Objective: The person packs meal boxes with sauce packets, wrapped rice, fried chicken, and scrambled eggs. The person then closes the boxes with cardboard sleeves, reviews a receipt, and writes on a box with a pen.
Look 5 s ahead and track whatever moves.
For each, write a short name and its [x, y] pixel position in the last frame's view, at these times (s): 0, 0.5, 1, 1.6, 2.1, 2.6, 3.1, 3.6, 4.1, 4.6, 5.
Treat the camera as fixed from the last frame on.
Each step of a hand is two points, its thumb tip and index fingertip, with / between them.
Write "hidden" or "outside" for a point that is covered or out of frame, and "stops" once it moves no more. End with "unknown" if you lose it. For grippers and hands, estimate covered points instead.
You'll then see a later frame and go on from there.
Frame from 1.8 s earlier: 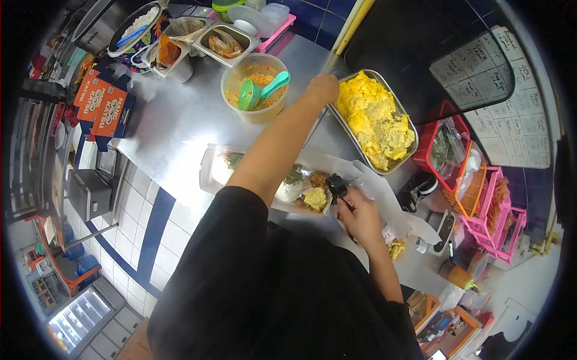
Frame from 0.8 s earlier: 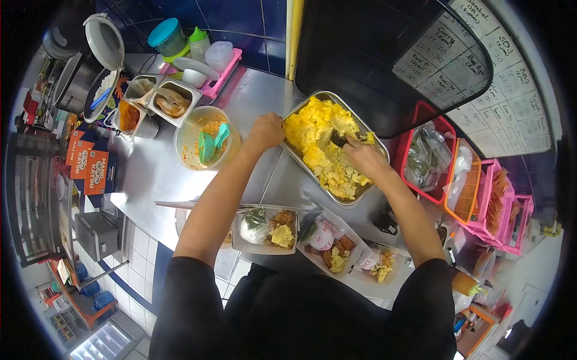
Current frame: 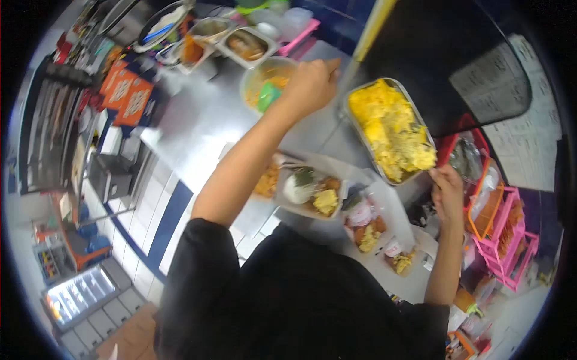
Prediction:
black serving spoon: [427, 164] [283, 174] [299, 168] [397, 142] stops
orange meal box with wrapped rice: [399, 256] [399, 256] [399, 256] [399, 256] [400, 255] [404, 271] [413, 278] [407, 273] [397, 272] [423, 289] [421, 287]
orange meal box with wrapped rice: [364, 225] [364, 225] [364, 225] [364, 225] [364, 225] [364, 225] [364, 225] [364, 225] [364, 225] [369, 222] [380, 231]
left hand: [333, 76]/[334, 66] [181, 194]/[187, 183] [183, 192]/[189, 181] [243, 189]/[253, 178] [373, 294]/[373, 287] [384, 282]/[382, 276] [406, 274]/[422, 266] [393, 268]/[399, 256] [402, 273]/[399, 264] [394, 263]/[394, 260] [404, 263]/[404, 262]
right hand: [430, 171]/[434, 176] [270, 194]/[274, 193] [289, 185]/[296, 190] [439, 172]/[451, 166] [407, 274]/[408, 271] [414, 292]/[415, 287] [419, 296]/[430, 286] [417, 298]/[425, 287] [418, 288]/[422, 281] [441, 303]/[446, 300] [422, 266]/[438, 251]

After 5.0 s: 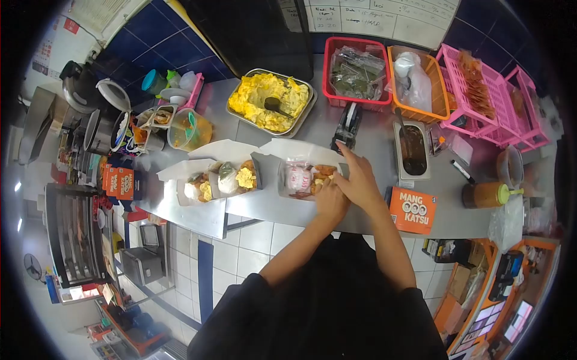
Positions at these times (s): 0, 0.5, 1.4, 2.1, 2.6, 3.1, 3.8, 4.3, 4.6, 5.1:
orange meal box with wrapped rice: [309, 178] [314, 182] [319, 186] [323, 195] [355, 195] [355, 193] [354, 194] [364, 202] stops
left hand: [341, 190]/[338, 188] [292, 189]/[283, 172] [289, 184]/[287, 183] [299, 210]/[319, 183] [346, 132]/[345, 136] [328, 156]/[325, 159] [338, 207]/[333, 201] [347, 133]/[344, 137] [337, 136]/[339, 137] [374, 180]/[375, 180]
right hand: [340, 175]/[341, 148] [335, 192]/[336, 173] [342, 177]/[343, 172] [335, 216]/[321, 189] [350, 218]/[358, 198] [351, 217]/[359, 194] [348, 216]/[360, 194] [416, 236]/[415, 208] [408, 234]/[421, 209] [416, 231]/[428, 212]

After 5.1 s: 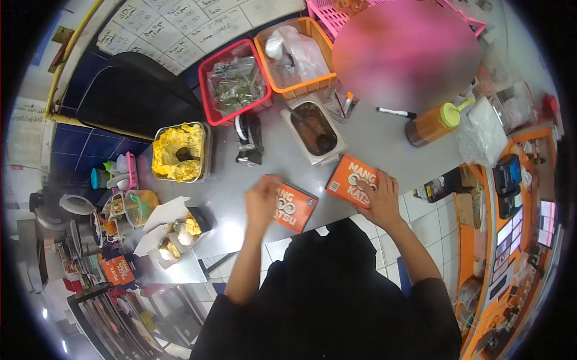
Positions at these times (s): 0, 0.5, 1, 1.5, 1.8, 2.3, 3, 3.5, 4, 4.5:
orange meal box with wrapped rice: [354, 181] [353, 181] [350, 184] [352, 179] [349, 176] [275, 195] [311, 193] stops
orange meal box with unwrapped rice: [188, 229] [188, 229] [188, 229] [188, 229] [188, 229] [188, 229] [186, 228] [186, 225] [212, 214] [212, 215]
left hand: [277, 185]/[280, 183] [355, 199]/[353, 209] [344, 205]/[342, 203] [342, 178]/[336, 178] [335, 184]/[331, 181] [174, 247]/[177, 245] [187, 245]/[186, 249] [192, 245]/[187, 248] [189, 232]/[188, 232] [198, 230]/[191, 221]
right hand: [358, 207]/[361, 182] [362, 204]/[364, 181] [357, 209]/[360, 181] [360, 204]/[367, 181] [357, 200]/[359, 176] [271, 225]/[270, 192] [240, 213]/[243, 203] [199, 221]/[206, 215] [225, 199]/[228, 182] [227, 218]/[217, 202]

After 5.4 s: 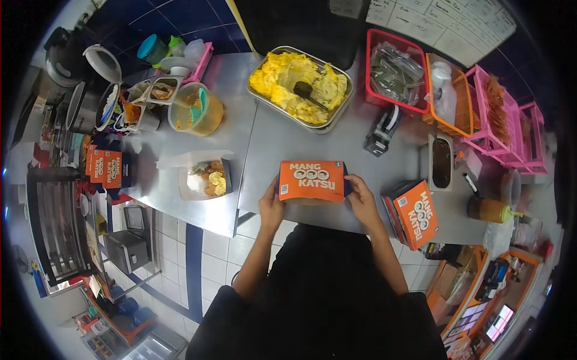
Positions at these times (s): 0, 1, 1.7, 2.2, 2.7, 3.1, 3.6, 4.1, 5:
orange meal box with unwrapped rice: [312, 182] [316, 189] [333, 198] [337, 203] [335, 197] [327, 190] [329, 190] [344, 199] [372, 214]
left hand: [279, 190]/[277, 176] [297, 209]/[313, 174] [376, 132]/[376, 135] [367, 152]/[365, 151] [318, 206]/[315, 205] [312, 205]/[308, 209] [313, 204]/[306, 201] [445, 238]/[438, 230] unknown
right hand: [350, 194]/[347, 176] [332, 209]/[315, 180] [327, 221]/[330, 195] [327, 223]/[329, 196] [330, 221]/[337, 196] [331, 213]/[337, 191] [327, 212]/[334, 188] [495, 313]/[498, 311] [497, 319]/[501, 323]

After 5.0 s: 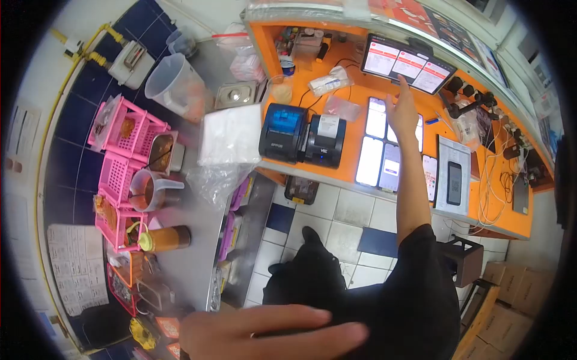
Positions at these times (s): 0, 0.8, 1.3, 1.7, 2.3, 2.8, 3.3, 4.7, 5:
orange meal box with unwrapped rice: [175, 349] [175, 349] [175, 349] [175, 349] [175, 349] [174, 356] [176, 334] stops
left hand: outside [348, 300]/[373, 324] [276, 292]/[299, 312] [191, 292]/[185, 293] [184, 317]/[179, 307] outside outside outside outside
right hand: [390, 97]/[401, 77] [386, 66]/[403, 48] [383, 79]/[404, 64] [388, 174]/[393, 163] [317, 198]/[323, 190] outside outside outside/[175, 357] outside/[169, 359]

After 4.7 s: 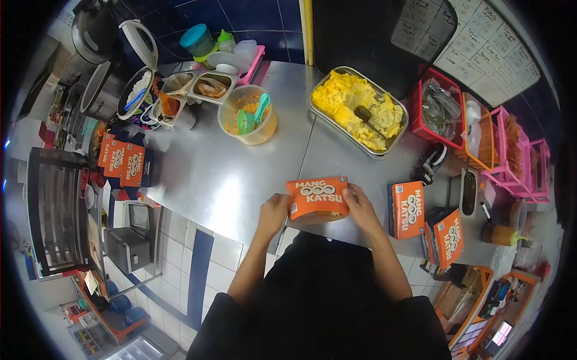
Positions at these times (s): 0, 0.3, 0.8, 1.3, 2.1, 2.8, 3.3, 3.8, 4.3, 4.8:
orange meal box with unwrapped rice: [317, 199] [319, 200] [328, 200] [340, 203] [337, 199] [343, 195] [360, 207] [421, 207] stops
white paper receipt: hidden hidden hidden hidden hidden hidden hidden [490, 231] [503, 231] [496, 248]
left hand: [284, 194]/[287, 201] [291, 200]/[283, 183] [304, 217]/[329, 192] [438, 169]/[430, 170] [413, 166]/[408, 163] [333, 210]/[325, 209] [361, 207]/[358, 201] [422, 195]/[410, 184] [433, 161]/[427, 162] [417, 169]/[417, 171]
right hand: [348, 192]/[343, 187] [339, 196]/[340, 176] [334, 223]/[327, 198] [349, 226]/[347, 199] [354, 224]/[358, 198] [351, 219]/[357, 197] [373, 221]/[388, 205] [470, 229]/[467, 228] [472, 232]/[468, 238] [475, 244]/[474, 249]

